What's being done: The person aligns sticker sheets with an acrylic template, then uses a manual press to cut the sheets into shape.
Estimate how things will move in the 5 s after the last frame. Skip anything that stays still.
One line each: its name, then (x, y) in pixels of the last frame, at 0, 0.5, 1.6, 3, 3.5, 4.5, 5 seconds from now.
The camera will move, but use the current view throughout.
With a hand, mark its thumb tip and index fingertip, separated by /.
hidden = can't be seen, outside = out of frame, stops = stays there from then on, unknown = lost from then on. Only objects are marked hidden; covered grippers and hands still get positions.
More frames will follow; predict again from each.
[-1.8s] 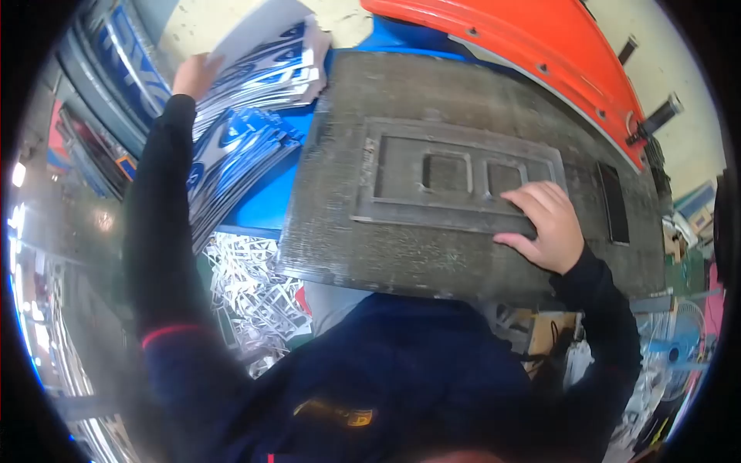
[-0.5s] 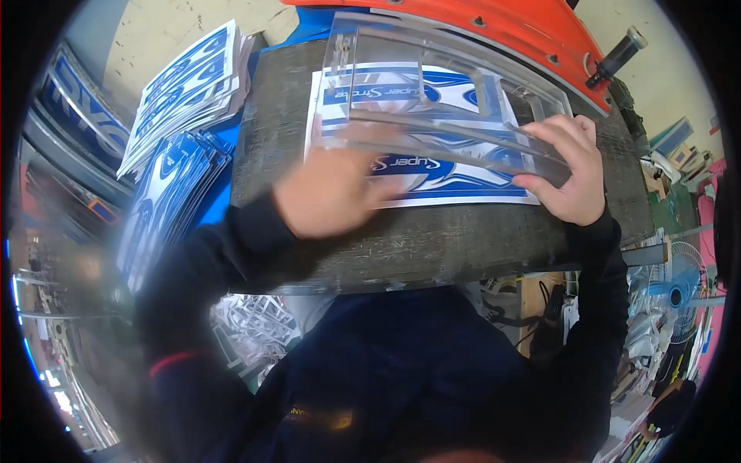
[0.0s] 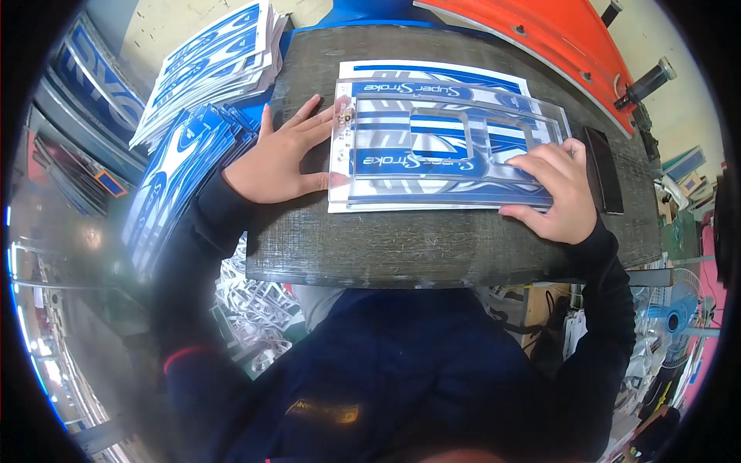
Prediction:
clear acrylic cutting template: (452, 148) (436, 157) (459, 170) (482, 170) (480, 168) (446, 160) (445, 160)
left hand: (340, 184)/(345, 113) (338, 232)/(327, 125) (330, 236)/(330, 133) (334, 232)/(318, 134) (338, 235)/(320, 134) (327, 235)/(332, 132) (328, 236)/(329, 134)
right hand: (506, 214)/(517, 165) (497, 224)/(506, 177) (533, 224)/(562, 133) (534, 227)/(558, 153) (534, 229)/(558, 152) (542, 228)/(554, 153) (543, 227)/(555, 152)

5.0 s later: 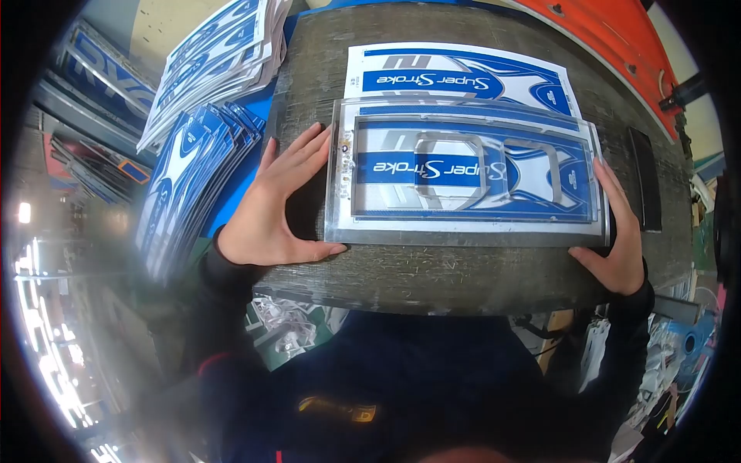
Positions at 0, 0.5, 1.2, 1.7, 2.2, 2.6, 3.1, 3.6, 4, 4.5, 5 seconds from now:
clear acrylic cutting template: (470, 171) (479, 189) stops
orange press head with handles: (614, 41) (569, 5) (576, 18) (555, 64) (506, 118) (475, 127) (471, 121) (470, 90) (504, 71) (570, 44) (579, 13)
left hand: (335, 251)/(333, 137) (313, 247)/(300, 115) (274, 208)/(290, 112) (269, 324)/outside unknown

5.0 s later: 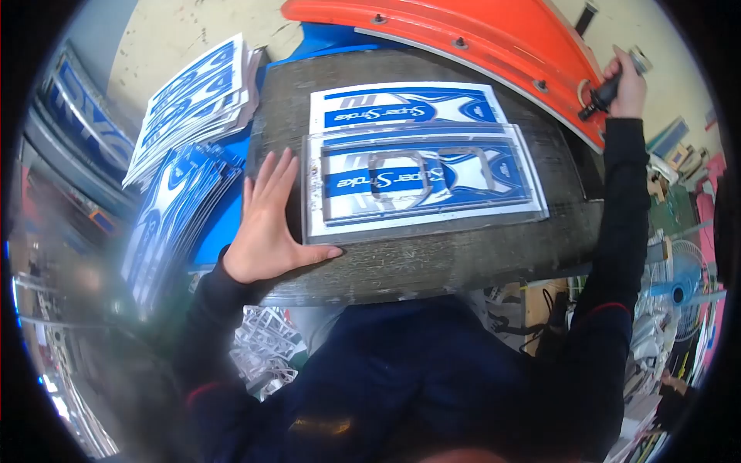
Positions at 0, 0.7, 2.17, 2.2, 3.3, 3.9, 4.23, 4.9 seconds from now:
clear acrylic cutting template: (424, 181) (418, 179) (597, 111) (597, 111) (568, 103) (558, 83) (447, 106) (409, 146)
white-bordered printed sticker sheet: (415, 153) (415, 153) (415, 153) (415, 153) (415, 153) (419, 164) (422, 190) (423, 199)
orange press head with handles: (498, 35) (461, 46) stops
blue SuperStroke sticker: hidden hidden (429, 189) (429, 189) (169, 213) stops
left hand: (331, 254)/(293, 160) (329, 251)/(304, 151) (354, 193)/(359, 152) (357, 194)/(361, 154) (122, 256)/(111, 243) (331, 168)/(329, 119) (327, 203)/(322, 141) (314, 222)/(294, 135)
right hand: (614, 46)/(616, 61) (496, 206)/(495, 149) (601, 191)/(563, 147) (602, 193)/(563, 148) (606, 196)/(574, 148) (557, 206)/(573, 149) (501, 189)/(518, 138) (448, 202)/(457, 152)

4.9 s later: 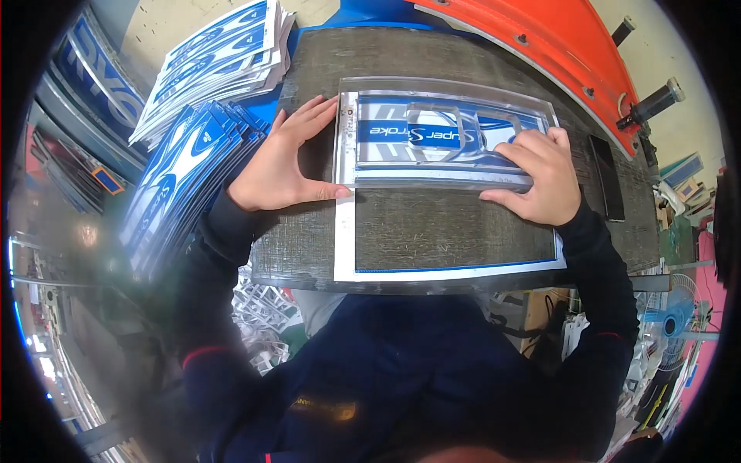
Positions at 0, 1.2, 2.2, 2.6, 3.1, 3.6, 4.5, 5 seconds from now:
clear acrylic cutting template: (449, 134) (469, 141) (519, 139) (506, 141) (510, 140) (515, 140) (455, 132) (460, 123)
right hand: (487, 199)/(503, 151) (535, 197)/(557, 114) (532, 201)/(552, 135) unknown

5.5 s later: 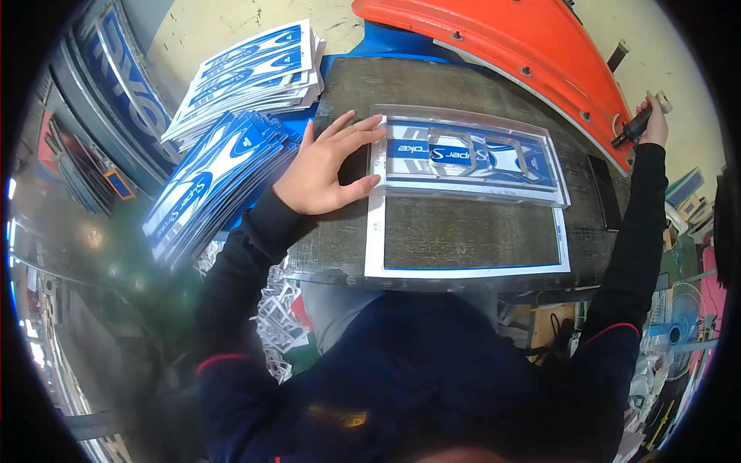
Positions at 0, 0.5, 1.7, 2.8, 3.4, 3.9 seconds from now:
orange press head with handles: (533, 52) (539, 61) (484, 127) (488, 109) (534, 82) (548, 64)
left hand: (372, 184)/(381, 133) (381, 126)/(391, 108) (283, 63)/(251, 45) (371, 208)/(323, 62) (388, 203)/(373, 109) (386, 205)/(377, 113)
right hand: (645, 90)/(646, 97) (649, 117)/(643, 123) (625, 114)/(651, 111) (647, 111)/(670, 104) (693, 140)/(642, 89) (650, 98)/(651, 106)

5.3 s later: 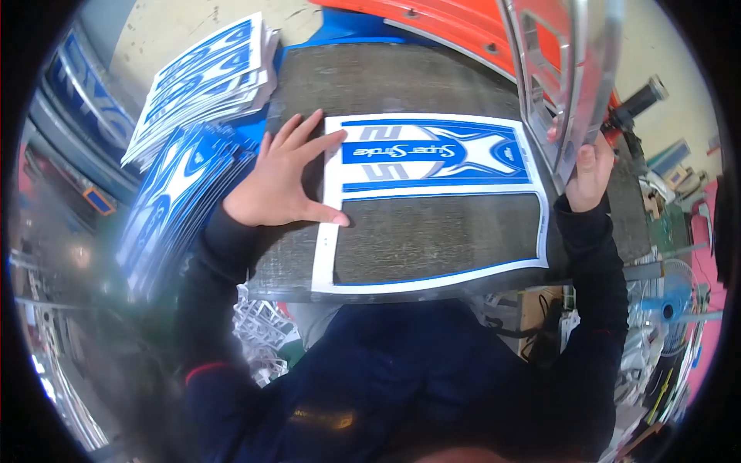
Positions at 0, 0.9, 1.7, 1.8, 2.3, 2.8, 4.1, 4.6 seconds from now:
clear acrylic cutting template: (565, 75) (601, 116) (602, 134) (601, 132) (580, 108) (600, 96) (600, 94) (607, 90)
blue SuperStroke sticker: (434, 154) (446, 154) (410, 113) (354, 61) (163, 189) stops
white-bordered printed sticker sheet: (199, 75) (199, 75) (199, 75) (199, 75) (199, 75) (199, 75) (199, 75) (206, 58)
left hand: (342, 227)/(341, 134) (405, 150)/(415, 134) (331, 113)/(334, 114) (272, 101)/(275, 95) (112, 230)/(101, 208) (328, 219)/(332, 153) (153, 82)/(144, 70) (164, 103)/(168, 93)
right hand: (585, 149)/(559, 122) (608, 178)/(572, 139) (610, 180)/(575, 140) (611, 182)/(577, 141) (617, 186)/(579, 136) (627, 198)/(595, 142) (623, 186)/(594, 137) (620, 184)/(597, 136)

